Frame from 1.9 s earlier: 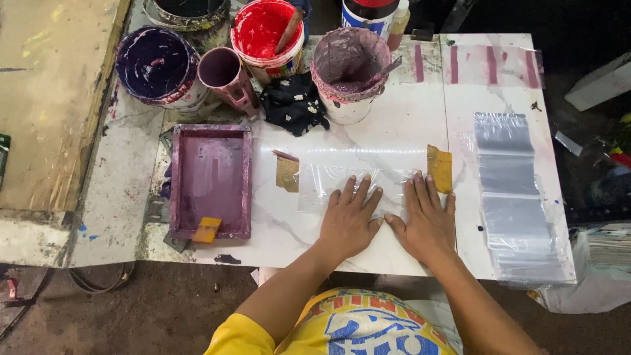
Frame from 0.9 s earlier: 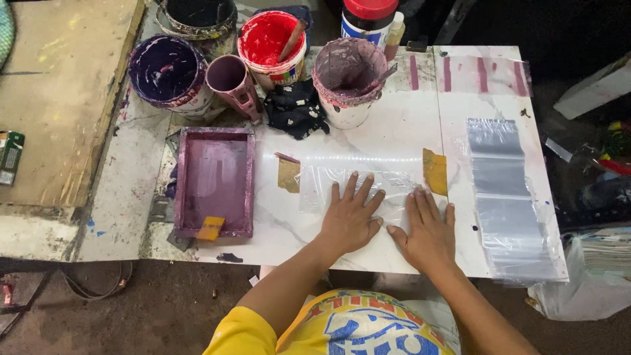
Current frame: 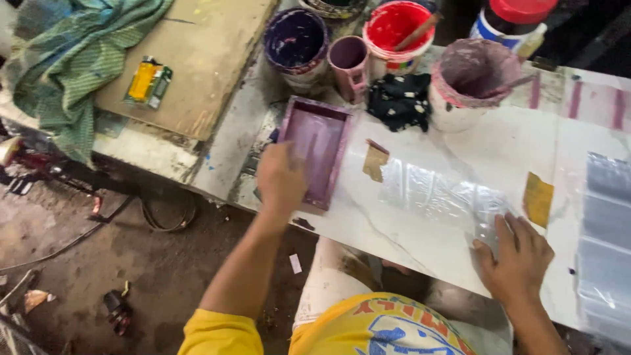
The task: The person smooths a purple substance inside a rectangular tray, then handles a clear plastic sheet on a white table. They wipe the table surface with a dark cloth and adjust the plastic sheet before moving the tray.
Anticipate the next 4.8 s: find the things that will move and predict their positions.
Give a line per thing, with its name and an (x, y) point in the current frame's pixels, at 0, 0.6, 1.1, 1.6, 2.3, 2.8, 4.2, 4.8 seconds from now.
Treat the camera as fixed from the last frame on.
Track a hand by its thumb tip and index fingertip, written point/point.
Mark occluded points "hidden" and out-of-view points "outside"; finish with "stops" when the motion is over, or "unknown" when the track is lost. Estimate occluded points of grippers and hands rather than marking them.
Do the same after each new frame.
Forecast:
purple screen-printing frame with yellow squeegee: (313, 153) (314, 152) (313, 155) (327, 156) (471, 209) (492, 215) stops
left hand: (294, 159)/(293, 143) (283, 156)/(276, 154) (281, 159)/(276, 154) (294, 168)/(287, 160) (438, 216)/(428, 204) (449, 217)/(451, 209) stops
right hand: (481, 241)/(497, 219) (339, 196)/(342, 178) (335, 193)/(337, 176) (364, 199)/(363, 180) (518, 259)/(521, 241) (543, 261)/(545, 245) (546, 261)/(549, 248) (541, 259)/(543, 245)

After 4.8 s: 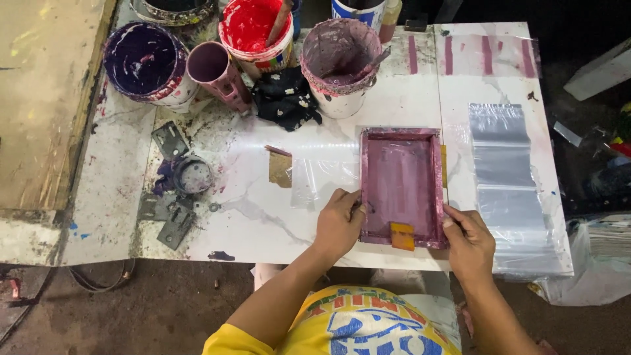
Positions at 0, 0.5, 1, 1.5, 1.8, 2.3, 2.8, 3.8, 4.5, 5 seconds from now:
left hand: (362, 208)/(361, 195) (360, 208)/(360, 196) (361, 209)/(360, 197) (359, 208)/(359, 196) (358, 209)/(359, 196) (360, 209)/(361, 192) (361, 209)/(360, 192) (361, 209)/(360, 190) (362, 207)/(358, 190) (334, 216)/(337, 198)

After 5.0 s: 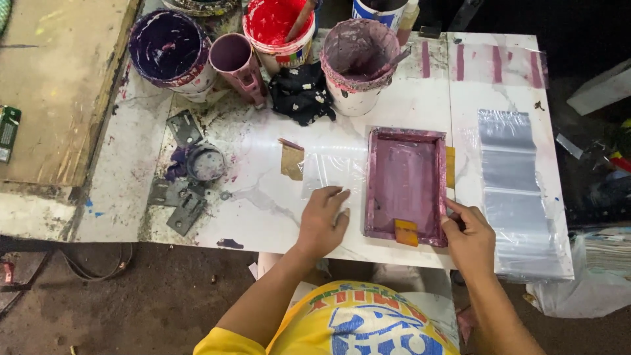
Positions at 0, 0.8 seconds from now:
left hand: (344, 209)/(348, 192) (380, 206)/(377, 195)

